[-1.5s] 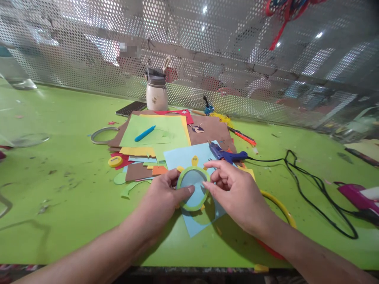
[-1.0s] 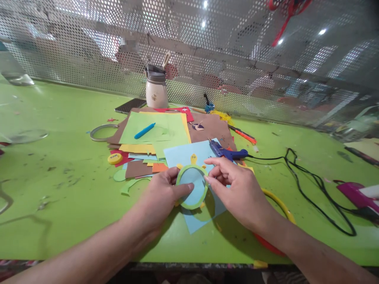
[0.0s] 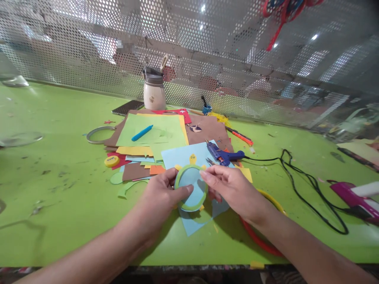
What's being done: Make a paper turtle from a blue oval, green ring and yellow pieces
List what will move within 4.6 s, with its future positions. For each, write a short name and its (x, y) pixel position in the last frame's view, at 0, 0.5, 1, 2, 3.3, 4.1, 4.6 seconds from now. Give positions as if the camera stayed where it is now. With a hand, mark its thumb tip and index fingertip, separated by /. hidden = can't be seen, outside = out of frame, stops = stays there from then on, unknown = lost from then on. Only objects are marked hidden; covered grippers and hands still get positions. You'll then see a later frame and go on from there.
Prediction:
left hand: (204, 188)/(200, 177) (205, 186)/(198, 178) (206, 187)/(199, 178) (197, 174)/(203, 184) (196, 177)/(204, 180) (195, 176)/(208, 183) (196, 176)/(207, 182)
right hand: (200, 173)/(202, 183) (198, 178)/(208, 193) (198, 179)/(210, 193) (198, 179)/(208, 193) (199, 179)/(206, 189) stops

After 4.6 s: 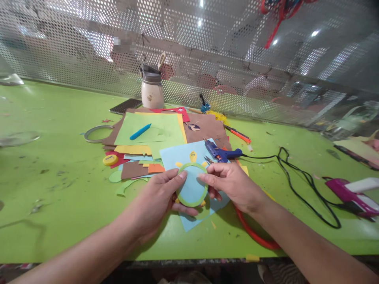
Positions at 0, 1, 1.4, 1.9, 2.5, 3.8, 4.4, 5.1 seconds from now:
blue and red paper turtle with yellow limbs: (192, 185) (191, 186) (189, 188) (188, 188) (188, 186) (176, 170) (185, 173) (187, 171)
green paper ring: (192, 185) (191, 186) (188, 188) (189, 186) (189, 184) (198, 193) stops
left hand: (194, 174)/(204, 180) (193, 173)/(199, 177) (195, 174)/(201, 177) (192, 173)/(195, 175) (187, 169)/(194, 177) (180, 160)/(175, 167) (191, 172)/(183, 167) (192, 164)/(192, 165)
right hand: (197, 175)/(204, 185) (196, 175)/(202, 184) (196, 174)/(199, 186) (195, 174)/(199, 187) (198, 171)/(198, 187) (196, 167)/(198, 177) (190, 170)/(202, 182) (199, 163)/(200, 178)

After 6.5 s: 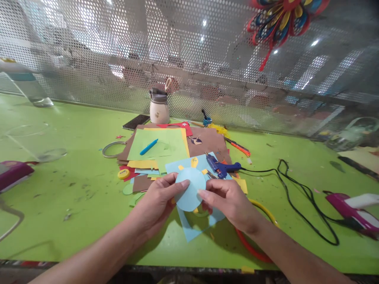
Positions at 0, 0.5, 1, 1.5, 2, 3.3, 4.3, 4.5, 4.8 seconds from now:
blue and red paper turtle with yellow limbs: (190, 189) (194, 199) (199, 171) (193, 170) (192, 168) hidden (163, 147) (167, 152) (171, 152)
scissors with red and yellow handles: (237, 209) (237, 209) (237, 209) (237, 209) (237, 209) (235, 202) (214, 191) (204, 188) (201, 184)
left hand: (191, 182)/(194, 181) (198, 193)/(198, 177) (164, 160)/(177, 167) (197, 169)/(192, 167) (196, 167)/(191, 168) unknown
right hand: (199, 190)/(204, 206) (213, 189)/(201, 189) (209, 177)/(210, 175) (202, 179)/(202, 176) (199, 177)/(199, 175) (238, 197)/(238, 198) (203, 195)/(200, 181) (194, 192)/(192, 178) (194, 193)/(189, 182)

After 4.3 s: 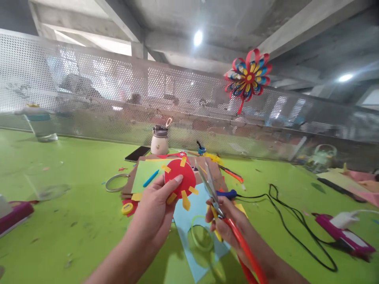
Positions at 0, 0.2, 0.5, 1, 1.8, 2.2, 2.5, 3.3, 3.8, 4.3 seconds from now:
blue and red paper turtle with yellow limbs: (179, 179) (182, 182) (183, 182) (184, 184) stops
scissors with red and yellow handles: (220, 215) (211, 212) (208, 210) (208, 211) stops
left hand: (187, 178)/(185, 173) (189, 181)/(186, 176) (190, 181)/(186, 175) (189, 182)/(187, 176) (191, 186)/(185, 178) (190, 185)/(185, 179) (190, 184)/(187, 178) (190, 184)/(189, 178) stops
right hand: (213, 218)/(207, 207) (206, 216)/(199, 205) (204, 218)/(196, 210) (202, 221)/(199, 218) (203, 220)/(199, 218) (202, 221)/(199, 219) (204, 219)/(198, 217) (205, 218)/(199, 219) stops

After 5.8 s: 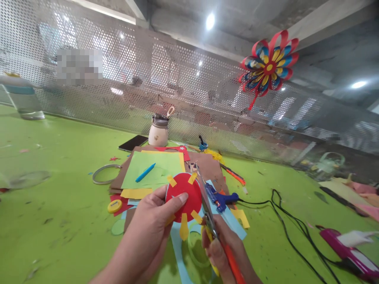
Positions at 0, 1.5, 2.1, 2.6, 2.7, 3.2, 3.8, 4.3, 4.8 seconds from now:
blue and red paper turtle with yellow limbs: (184, 197) (185, 198) (184, 200) (185, 202) (185, 202) (185, 203) (185, 204) (184, 205) (182, 206)
left hand: (195, 194)/(195, 191) (197, 200)/(196, 190) (194, 197)/(197, 195) (197, 201)/(199, 195) (197, 201)/(199, 195) (197, 202)/(198, 195) (197, 202)/(197, 196) (196, 202)/(197, 199) (194, 202)/(197, 201)
right hand: (212, 238)/(199, 231) (212, 238)/(199, 231) (212, 241)/(200, 230) (213, 240)/(200, 230) (213, 241)/(200, 230) (214, 241)/(200, 230) (214, 244)/(200, 233) (215, 248)/(199, 235) (214, 248)/(201, 236)

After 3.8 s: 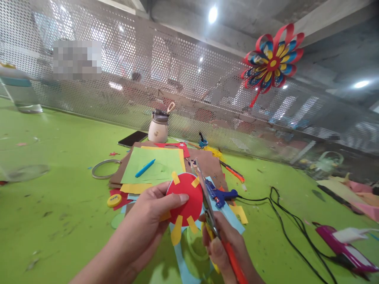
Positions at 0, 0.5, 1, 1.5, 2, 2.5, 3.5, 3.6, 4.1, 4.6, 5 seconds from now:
blue and red paper turtle with yellow limbs: (184, 199) (183, 200) (182, 201) (182, 201) (180, 196) (188, 202) (201, 218) (201, 218) (202, 225) (195, 205) (194, 213)
scissors with red and yellow handles: (213, 225) (213, 226) (212, 227) (213, 227) (215, 224) (240, 201) (246, 196) (246, 195) (249, 195) (238, 207) (231, 230)
left hand: (196, 197)/(197, 192) (196, 197)/(197, 195) (193, 197)/(197, 196) (196, 199)/(198, 195) (192, 192)/(194, 187) (199, 202)/(201, 197) (216, 219)/(218, 211) (216, 220)/(218, 210) (213, 225)/(216, 215) (210, 215)/(203, 204) (206, 218)/(205, 207)
right hand: (212, 239)/(199, 228) (213, 242)/(198, 230) (213, 243)/(199, 231) (211, 243)/(200, 230) (218, 233)/(198, 222) (228, 208)/(223, 196) (228, 206)/(227, 196) (228, 206)/(228, 194) (232, 206)/(229, 192) (227, 219)/(219, 202) (220, 245)/(213, 229)

